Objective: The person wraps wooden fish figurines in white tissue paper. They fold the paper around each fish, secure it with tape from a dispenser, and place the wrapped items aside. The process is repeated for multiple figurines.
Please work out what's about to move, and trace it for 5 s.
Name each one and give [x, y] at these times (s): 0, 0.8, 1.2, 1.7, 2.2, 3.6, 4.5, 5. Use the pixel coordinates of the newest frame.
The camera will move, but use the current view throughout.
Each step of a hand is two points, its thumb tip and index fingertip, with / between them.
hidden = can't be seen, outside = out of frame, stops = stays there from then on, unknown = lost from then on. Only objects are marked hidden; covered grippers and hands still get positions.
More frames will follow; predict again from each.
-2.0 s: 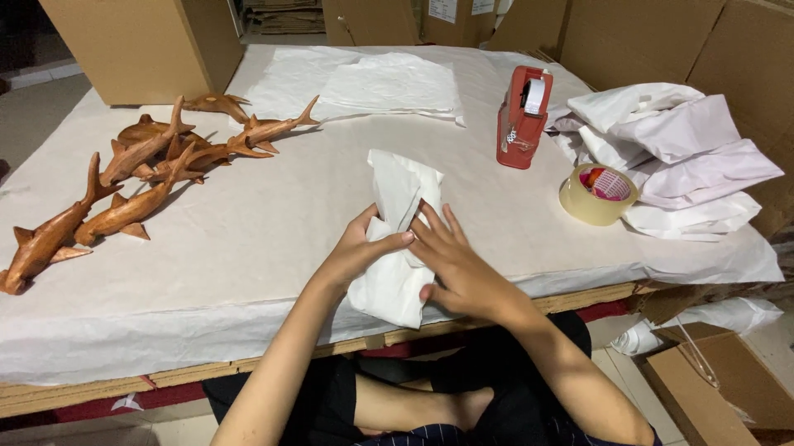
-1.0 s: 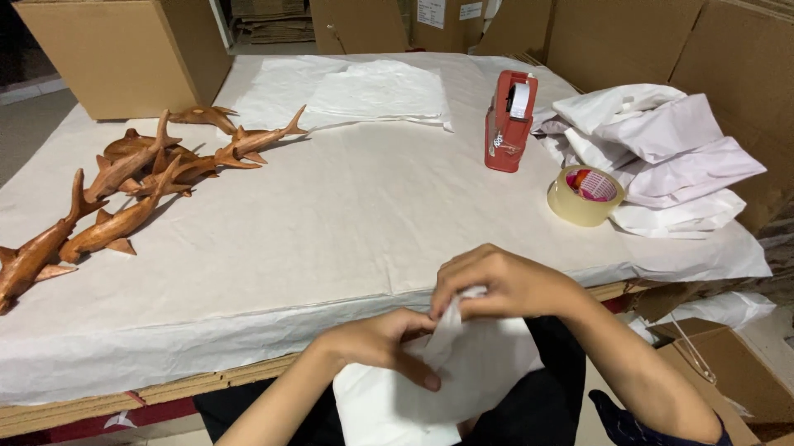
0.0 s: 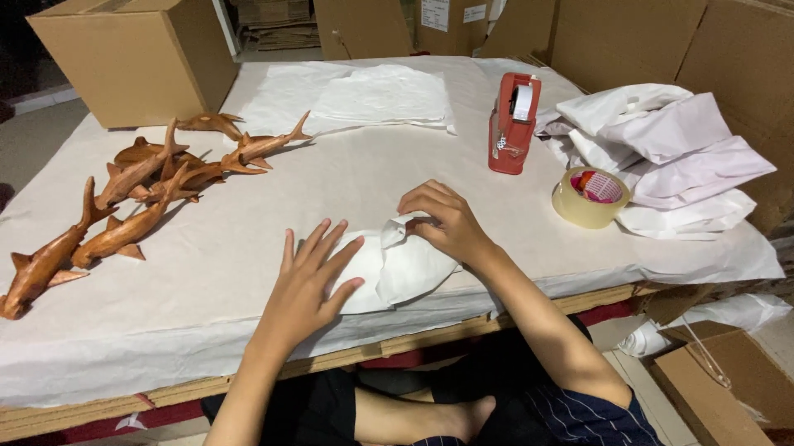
left hand: [366, 281]/[367, 243] [391, 269]/[377, 230] [387, 272]/[377, 229] [401, 275]/[379, 228] [397, 274]/[393, 228] [399, 274]/[379, 231] [399, 274]/[380, 226] [397, 274]/[390, 225]
right hand: [401, 223]/[402, 218] [379, 212]/[395, 217] [382, 232]/[385, 231] [380, 234]/[385, 224] [434, 206]/[430, 199] [410, 222]/[402, 214] [395, 224]/[403, 225] [381, 211]/[395, 210]

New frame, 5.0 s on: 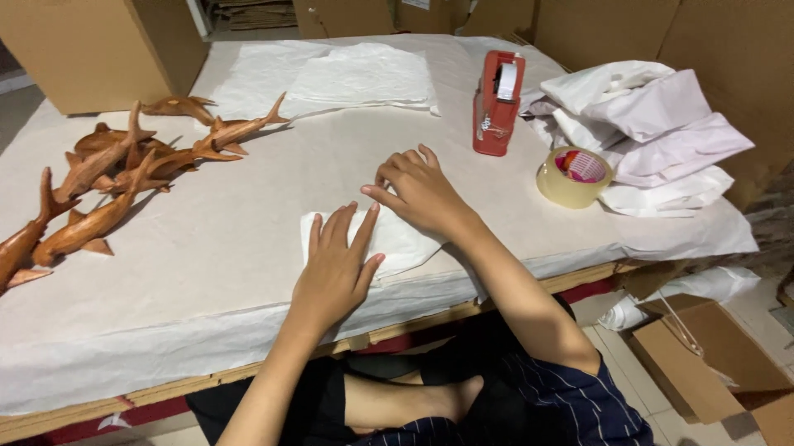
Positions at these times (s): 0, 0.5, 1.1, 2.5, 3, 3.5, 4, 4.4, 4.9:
right hand: [364, 191]/[379, 189] [524, 90]/[532, 100] [509, 82]/[529, 92] [514, 99]/[496, 111] [517, 102]/[499, 112] [517, 100]/[501, 110] [507, 114]/[497, 121] [475, 97]/[457, 104] [397, 242]/[372, 189]

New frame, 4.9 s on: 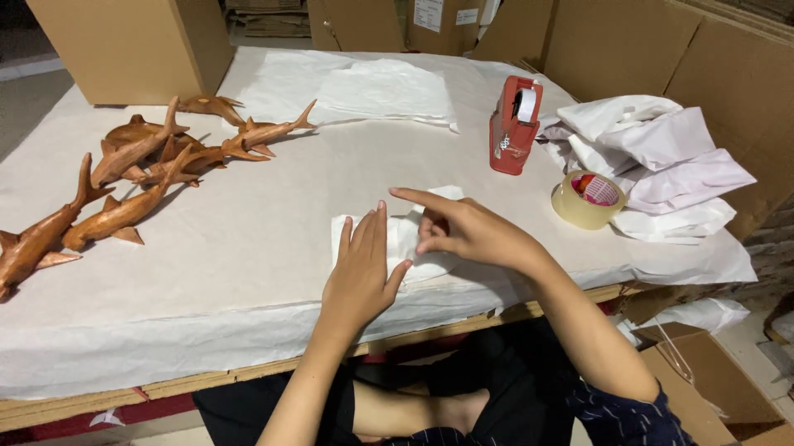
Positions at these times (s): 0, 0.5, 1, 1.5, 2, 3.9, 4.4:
left hand: [411, 259]/[384, 205] [413, 261]/[378, 206] [411, 263]/[380, 210] [412, 262]/[378, 206] [410, 261]/[379, 207] [462, 377]/[429, 368] [325, 193]/[304, 149]
right hand: [418, 248]/[397, 196] [406, 247]/[398, 219] [403, 235]/[394, 219] [403, 250]/[395, 210] [439, 247]/[441, 193] unknown

